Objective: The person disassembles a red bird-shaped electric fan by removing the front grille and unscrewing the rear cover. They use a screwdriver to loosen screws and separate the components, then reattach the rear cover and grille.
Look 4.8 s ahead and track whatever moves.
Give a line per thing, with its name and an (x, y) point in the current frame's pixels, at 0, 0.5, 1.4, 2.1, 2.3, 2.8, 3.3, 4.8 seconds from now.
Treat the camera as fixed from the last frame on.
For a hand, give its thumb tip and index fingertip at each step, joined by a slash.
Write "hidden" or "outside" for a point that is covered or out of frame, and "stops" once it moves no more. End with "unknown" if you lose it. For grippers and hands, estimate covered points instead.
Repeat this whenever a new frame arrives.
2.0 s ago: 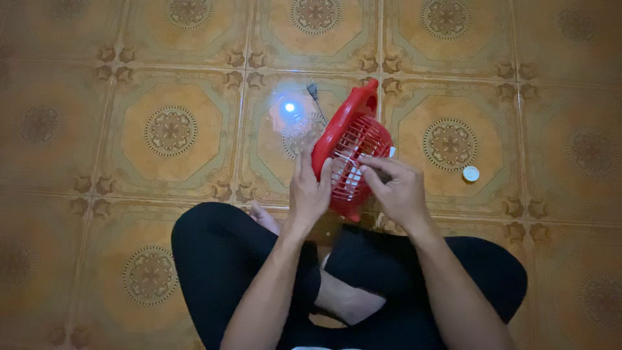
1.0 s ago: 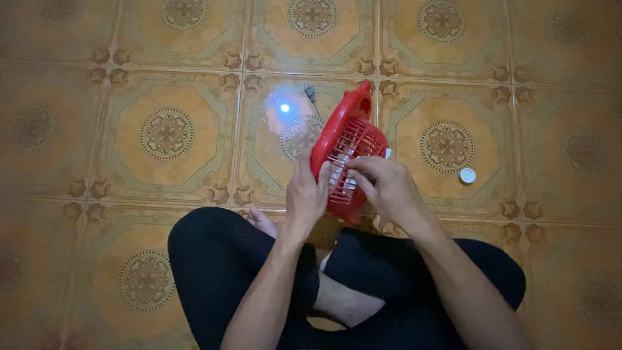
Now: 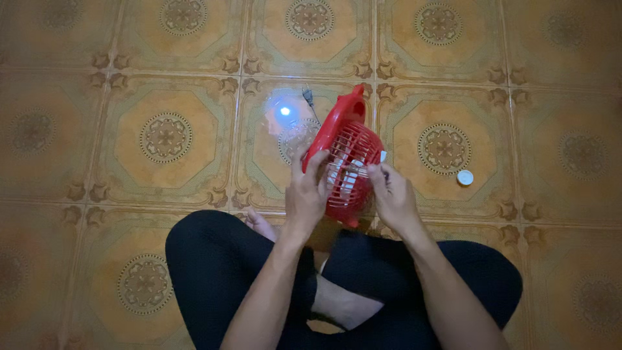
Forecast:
right hand: (371, 167)/(369, 182) (359, 181)/(367, 174) (360, 186)/(364, 178) (374, 171)/(373, 193) (367, 173)/(372, 187) (364, 180)/(371, 186) (367, 181)/(375, 181) (370, 178)/(375, 181)

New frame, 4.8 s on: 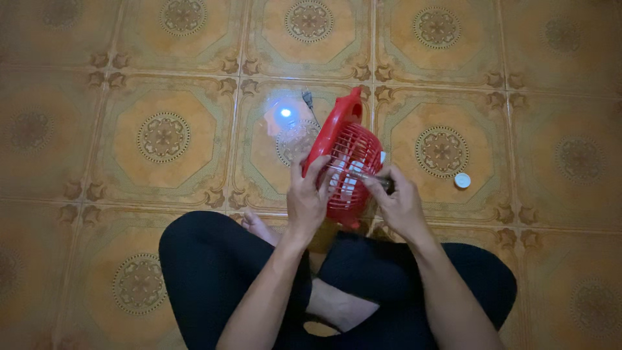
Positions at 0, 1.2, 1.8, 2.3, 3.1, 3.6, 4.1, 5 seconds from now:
left hand: (332, 171)/(325, 156) (330, 174)/(327, 162) (326, 172)/(323, 162) (326, 171)/(323, 162) (328, 175)/(326, 166) (325, 172)/(309, 157) (325, 174)/(317, 157) (323, 174)/(309, 151)
right hand: (368, 181)/(373, 184) (370, 178)/(370, 184) (371, 177)/(370, 184) (364, 186)/(372, 179) (376, 175)/(370, 187) (366, 185)/(371, 178) (373, 179)/(366, 171) (368, 179)/(366, 167)

